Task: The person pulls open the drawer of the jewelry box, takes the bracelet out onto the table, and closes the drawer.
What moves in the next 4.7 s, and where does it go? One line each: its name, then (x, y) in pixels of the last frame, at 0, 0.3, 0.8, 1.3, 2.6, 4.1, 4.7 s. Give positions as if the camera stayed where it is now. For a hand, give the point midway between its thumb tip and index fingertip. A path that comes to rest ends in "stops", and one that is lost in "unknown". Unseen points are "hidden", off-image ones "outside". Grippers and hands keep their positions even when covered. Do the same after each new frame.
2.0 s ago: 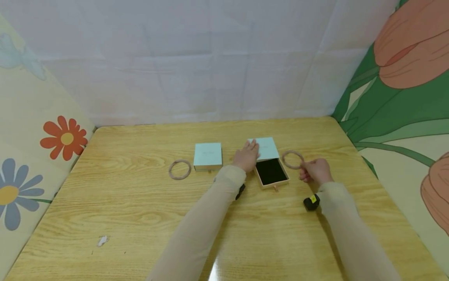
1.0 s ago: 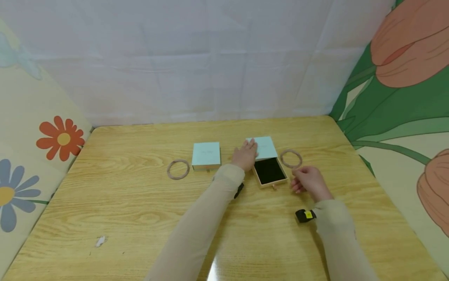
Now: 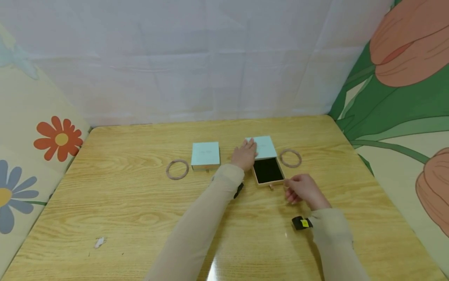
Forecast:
right hand: (287, 187) (283, 188) (274, 190) (271, 189) (269, 183) (268, 180) (267, 179)

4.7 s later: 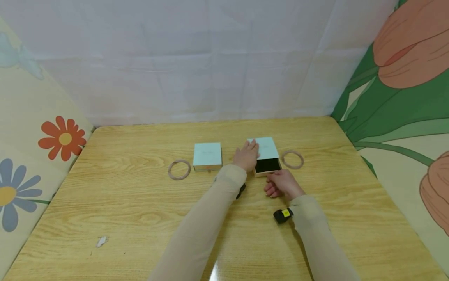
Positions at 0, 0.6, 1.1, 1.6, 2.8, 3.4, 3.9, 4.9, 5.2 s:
right hand: (269, 180) (269, 179) (269, 177) (268, 176) (267, 174) (267, 173) stops

